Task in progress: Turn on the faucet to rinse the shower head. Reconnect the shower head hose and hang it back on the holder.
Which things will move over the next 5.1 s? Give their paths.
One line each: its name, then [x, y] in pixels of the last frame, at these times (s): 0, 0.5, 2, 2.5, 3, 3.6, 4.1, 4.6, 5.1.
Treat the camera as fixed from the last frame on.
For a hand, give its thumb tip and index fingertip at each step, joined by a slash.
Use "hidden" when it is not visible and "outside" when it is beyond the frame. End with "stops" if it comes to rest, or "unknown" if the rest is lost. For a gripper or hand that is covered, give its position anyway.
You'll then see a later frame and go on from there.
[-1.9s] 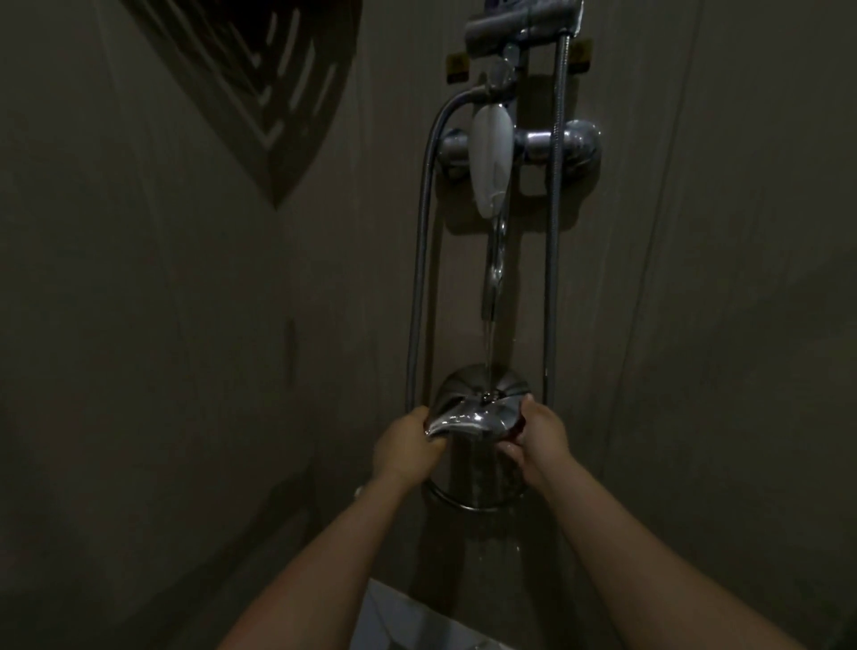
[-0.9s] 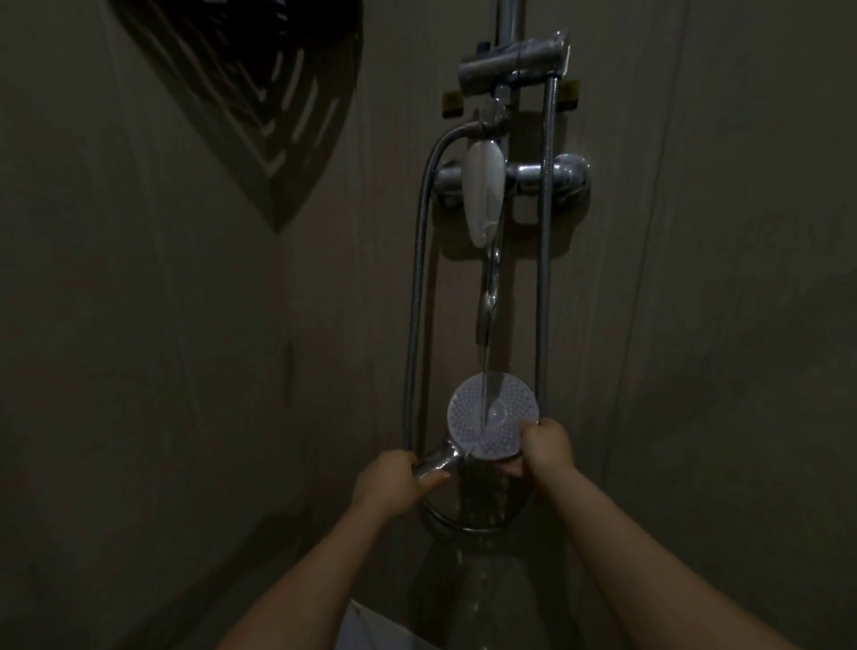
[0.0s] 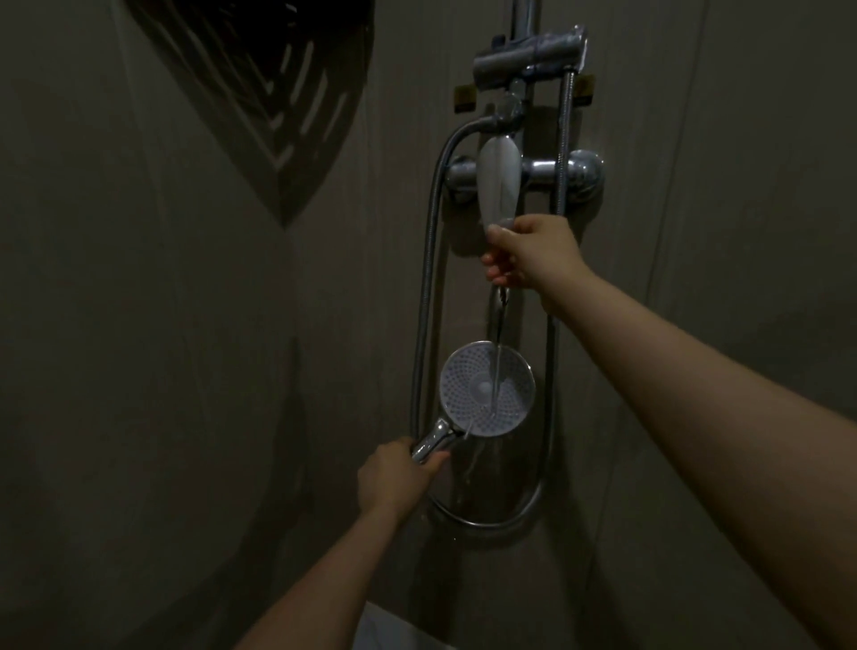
round chrome handheld shower head: [478, 398] [465, 408] [353, 197] outside outside outside outside outside hidden
flexible metal shower hose: [487, 525] [487, 525] [487, 525] [487, 525] [499, 531] [532, 467] [563, 396] [476, 278] [396, 272]
left hand: [444, 450]/[418, 459] [434, 457]/[405, 469] [360, 276]/[342, 273] outside outside outside outside outside outside
right hand: [490, 225]/[487, 240] [498, 253]/[498, 288] [395, 238]/[394, 236] outside [560, 133]/[555, 148] [540, 48]/[578, 94] outside outside outside

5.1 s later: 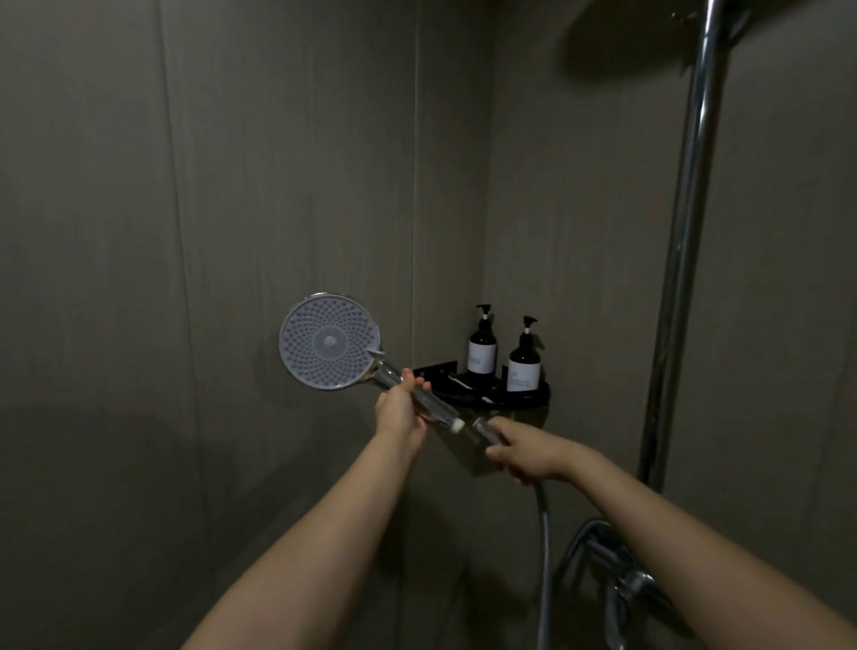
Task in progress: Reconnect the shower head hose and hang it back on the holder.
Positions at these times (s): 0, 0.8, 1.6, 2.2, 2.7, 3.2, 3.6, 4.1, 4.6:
round chrome handheld shower head: [344, 350] [339, 403] [347, 399] [348, 411] [352, 415] [362, 414] [354, 415] [363, 417] [361, 417]
flexible metal shower hose: [545, 563] [574, 595] [558, 601] [568, 612] [562, 617] [590, 645] [573, 641] [585, 644] [591, 646]
left hand: [416, 375]/[415, 376] [413, 405]/[417, 408] [422, 409]/[425, 412] [423, 416]/[430, 419] [424, 418]/[431, 424] [434, 420]/[440, 426] [428, 420]/[431, 424] [435, 422]/[439, 427] [434, 424]/[439, 430]
right hand: [484, 451]/[481, 443] [476, 460]/[482, 453] [480, 468]/[493, 464] [480, 475]/[490, 460] [480, 467]/[496, 469] [496, 462]/[508, 475] [482, 478]/[497, 462] [491, 467]/[506, 473] [487, 478]/[503, 477]

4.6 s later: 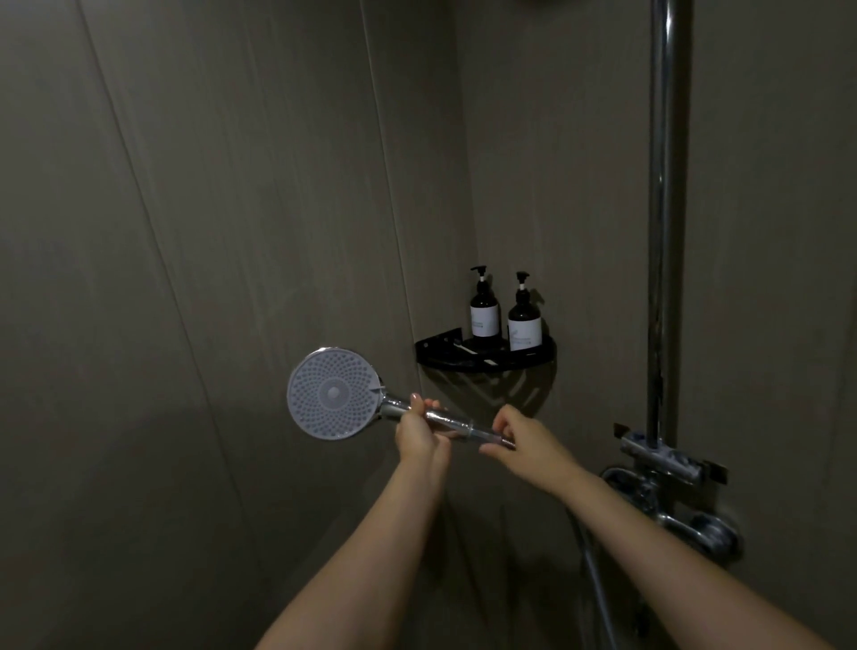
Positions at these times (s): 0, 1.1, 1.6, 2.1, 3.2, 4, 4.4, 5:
round chrome handheld shower head: [348, 397] [364, 391] [379, 377] [397, 383] [526, 457] [535, 464] [527, 465] [507, 464]
flexible metal shower hose: [597, 590] [607, 594] [563, 585] [579, 611] outside stops
left hand: [423, 394]/[426, 400] [434, 395]/[438, 401] [450, 398]/[452, 401] [466, 407]/[466, 412] [554, 519]/[550, 522] [572, 527]/[568, 528] [561, 526]/[556, 525] [521, 511]/[532, 520]
right hand: [478, 440]/[493, 437] [485, 441]/[501, 458] [479, 459]/[488, 458] [496, 475]/[503, 466] [615, 492]/[616, 513] [642, 484]/[624, 494] [649, 495]/[636, 493] [645, 514]/[645, 509]

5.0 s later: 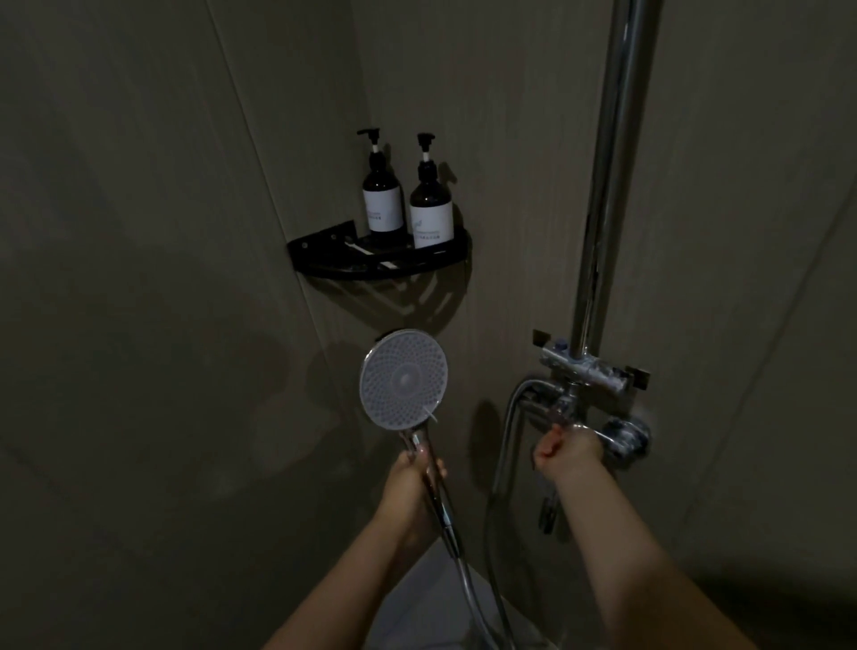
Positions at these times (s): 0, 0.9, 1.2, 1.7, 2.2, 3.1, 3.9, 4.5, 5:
round chrome handheld shower head: [408, 394] [391, 426] [386, 425] [388, 448] [388, 449] [377, 455] [373, 463] [365, 463] [361, 463]
chrome faucet lever: [562, 432] [549, 455] [551, 459] [551, 454] [549, 454] [548, 452] [547, 451] [545, 465] [545, 465]
left hand: [426, 447]/[438, 458] [405, 505]/[378, 511] [401, 496]/[375, 502] [406, 520]/[382, 524] [400, 523]/[378, 527] [390, 529]/[367, 536] [386, 537]/[364, 543] [374, 540]/[354, 542] [372, 541]/[354, 541]
right hand: [561, 429]/[562, 426] [531, 460]/[539, 473] [534, 464]/[540, 472] [530, 463]/[539, 474] [530, 462]/[538, 472] [530, 462]/[540, 475] [531, 466]/[542, 479] [435, 448]/[421, 450] [472, 465]/[461, 467]

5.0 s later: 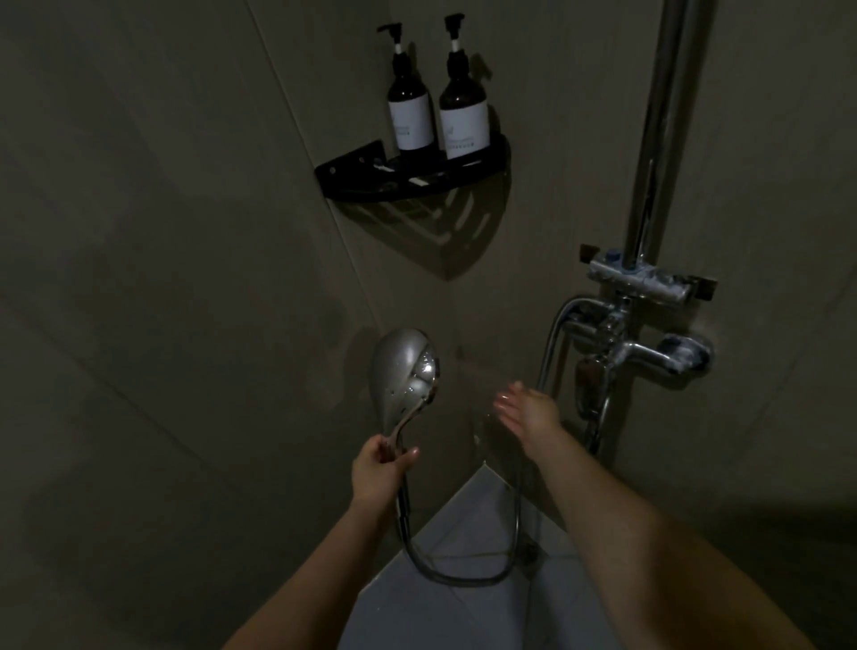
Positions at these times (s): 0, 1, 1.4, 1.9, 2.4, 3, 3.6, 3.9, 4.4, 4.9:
round chrome handheld shower head: [403, 385] [415, 378] [417, 376] [438, 352] [608, 263] [777, 124] outside outside [827, 95] [769, 113]
left hand: [418, 455]/[401, 454] [432, 445]/[413, 450] [432, 444]/[415, 445] [427, 427]/[426, 424] [582, 356]/[601, 335] [731, 221]/[749, 191] [721, 222]/[733, 208] [698, 254]/[717, 236] [692, 262]/[708, 261] [618, 254]/[609, 245]
right hand: [514, 386]/[503, 390] [590, 404]/[603, 409] [576, 426]/[598, 437] [515, 431]/[523, 434] [583, 304]/[566, 290] [707, 265]/[715, 241] [734, 228]/[748, 190] [725, 206]/[735, 173] [698, 241]/[706, 222] [678, 251]/[695, 234]

